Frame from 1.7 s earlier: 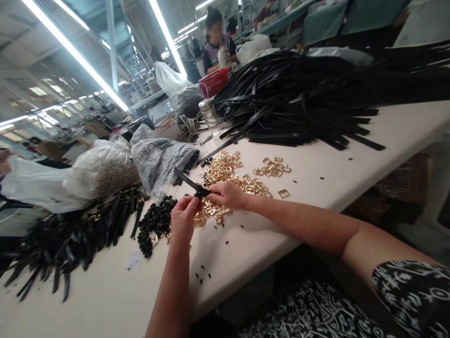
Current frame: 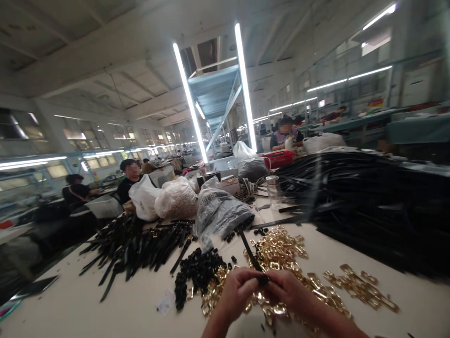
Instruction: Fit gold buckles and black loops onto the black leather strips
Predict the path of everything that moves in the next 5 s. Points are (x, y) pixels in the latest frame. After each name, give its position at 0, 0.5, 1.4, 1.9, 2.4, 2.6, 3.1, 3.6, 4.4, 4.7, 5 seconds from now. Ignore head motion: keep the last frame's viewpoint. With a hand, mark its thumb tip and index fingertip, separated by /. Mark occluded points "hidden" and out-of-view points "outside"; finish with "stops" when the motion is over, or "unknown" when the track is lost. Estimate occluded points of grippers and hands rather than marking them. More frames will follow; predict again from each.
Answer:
short black leather strip: (253, 257) (251, 264) (249, 263) (250, 261) (241, 265) (243, 273) (240, 266) (241, 265) (243, 266) (242, 265) (239, 279)
small black loop: (263, 279) (263, 285) (261, 277) (259, 270) (257, 274) (260, 281) (258, 277) (258, 274) (257, 274) (258, 277) (260, 286)
left hand: (259, 283)/(265, 279) (260, 284)/(261, 282) (259, 278)/(258, 276) (259, 278)/(255, 277) (252, 271)/(249, 270) (255, 275)/(255, 274) (256, 276)/(256, 269) (255, 274)/(255, 267) (256, 271)/(256, 270) (257, 276)/(258, 273) (262, 290)/(259, 274)
right hand: (262, 284)/(265, 296) (261, 287)/(262, 295) (264, 282)/(262, 289) (261, 276)/(266, 290) (264, 279)/(273, 294) (264, 284)/(271, 298) (259, 280)/(269, 295) (260, 278)/(270, 294) (261, 280)/(268, 293) (261, 279)/(271, 295) (265, 284)/(274, 302)

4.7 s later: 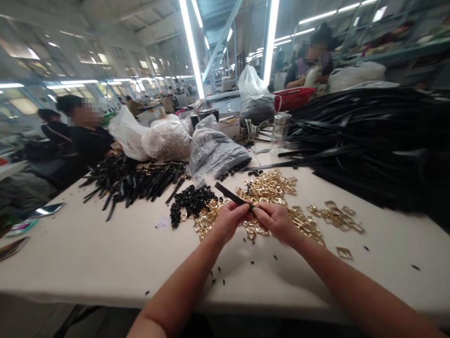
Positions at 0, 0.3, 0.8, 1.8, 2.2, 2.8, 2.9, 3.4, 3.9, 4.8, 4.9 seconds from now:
short black leather strip: (235, 197) (230, 208) (235, 205) (235, 197) (207, 186) hidden hidden hidden hidden hidden hidden
small black loop: (250, 207) (251, 213) (250, 211) (250, 206) (224, 190) hidden hidden hidden hidden hidden hidden
short black leather strip: hidden hidden hidden hidden hidden hidden hidden hidden (328, 189) (255, 200) (251, 199)
left hand: (249, 206)/(250, 203) (252, 217)/(251, 205) (249, 206)/(245, 204) (251, 204)/(254, 201) (215, 180)/(215, 184) (241, 201)/(232, 185) (250, 209)/(240, 190) (249, 208)/(240, 189) (247, 208)/(239, 189) (237, 196)/(235, 192) (234, 194)/(232, 191)
right hand: (252, 208)/(259, 220) (256, 212)/(261, 225) (254, 213)/(263, 222) (253, 210)/(250, 214) unknown

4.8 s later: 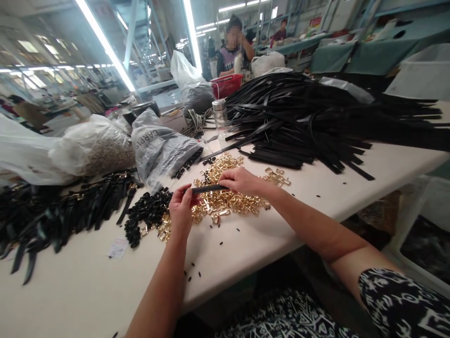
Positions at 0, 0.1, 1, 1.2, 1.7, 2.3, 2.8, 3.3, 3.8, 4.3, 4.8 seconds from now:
short black leather strip: (210, 188) (206, 188) (218, 202) (219, 209) (225, 179) (220, 192) (222, 195) (227, 195) (225, 187) (221, 195) (220, 190)
left hand: (191, 189)/(190, 186) (188, 188)/(188, 186) (188, 190)/(187, 184) (189, 189)/(188, 184) (211, 199)/(208, 196) (210, 202)/(208, 199) (211, 204)/(212, 202) (212, 202)/(213, 198) (206, 212)/(207, 213) (207, 196)/(208, 202) (191, 190)/(194, 193)
right hand: (220, 184)/(221, 188) (217, 188)/(215, 187) (218, 201)/(210, 203) (220, 212)/(218, 215) (216, 180)/(219, 182) (214, 200)/(211, 194) (217, 201)/(216, 201) (218, 199)/(218, 201) (220, 192)/(222, 192) (214, 200)/(210, 192) (218, 193)/(223, 194)

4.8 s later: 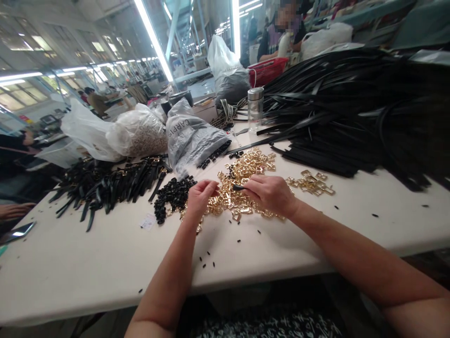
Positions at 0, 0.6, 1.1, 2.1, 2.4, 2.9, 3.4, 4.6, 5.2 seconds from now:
short black leather strip: (246, 188) (247, 182) (245, 189) (242, 191) (246, 196) (250, 199) (260, 171) (254, 178) (254, 179)
small black loop: hidden (217, 177) (230, 190) (232, 191) (237, 197) (239, 198) (243, 167) (240, 175) (240, 176)
left hand: (216, 183)/(218, 186) (219, 179)/(220, 176) (232, 191)/(229, 186) (231, 193)/(229, 190) (236, 195)/(232, 195) (238, 197)/(233, 200) (236, 152)/(241, 151) (198, 182)/(194, 177) (218, 198)/(217, 194)
right hand: (243, 190)/(249, 192) (246, 183)/(249, 185) (241, 190)/(244, 192) (238, 196)/(235, 185) (236, 202)/(231, 186) (238, 202)/(246, 200) (257, 174)/(255, 174) (251, 179)/(249, 178) (252, 180)/(249, 179)

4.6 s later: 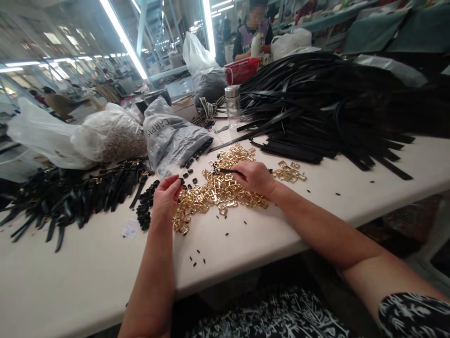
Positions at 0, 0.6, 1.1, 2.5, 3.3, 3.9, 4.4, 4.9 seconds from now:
short black leather strip: (236, 172) (236, 173) (235, 177) (220, 175) (214, 183) stops
small black loop: (223, 170) (223, 171) (222, 176) (208, 174) (203, 183) (205, 184) (212, 186) (208, 185)
gold buckle: hidden hidden hidden (194, 178) (195, 181) (198, 180) (206, 184) (198, 182)
left hand: (181, 181)/(178, 177) (203, 196)/(203, 191) (213, 194)/(212, 194) (195, 181)/(189, 176) (197, 178)/(196, 181) (199, 181)/(194, 179) (209, 186)/(204, 184) (200, 185)/(195, 183)
right hand: (234, 173)/(231, 172) (234, 174)/(232, 174) (230, 178)/(229, 178) (212, 176)/(210, 178) (210, 185)/(207, 186) (210, 185)/(206, 185) (211, 186)/(210, 188) (218, 188)/(214, 188)

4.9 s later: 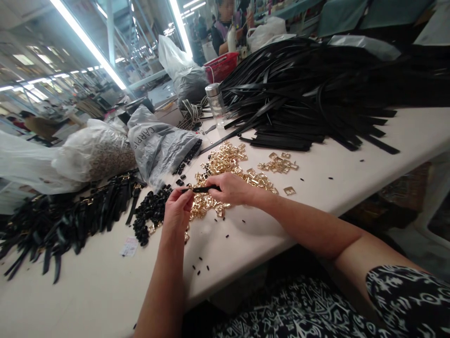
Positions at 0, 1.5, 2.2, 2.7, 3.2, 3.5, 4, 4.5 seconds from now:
short black leather strip: (207, 189) (203, 194) (199, 190) (198, 192) (196, 198) (196, 193) (202, 199) (196, 194)
gold buckle: (190, 189) hidden (197, 191) (202, 193) (202, 199) (201, 192) (205, 199) (202, 193)
right hand: (212, 191)/(207, 191) (207, 195)/(210, 197) (206, 192)/(213, 197) (205, 195)/(209, 198) (205, 203)/(209, 203) (206, 195)/(208, 199) (209, 202)/(208, 202) (211, 194)/(212, 199)

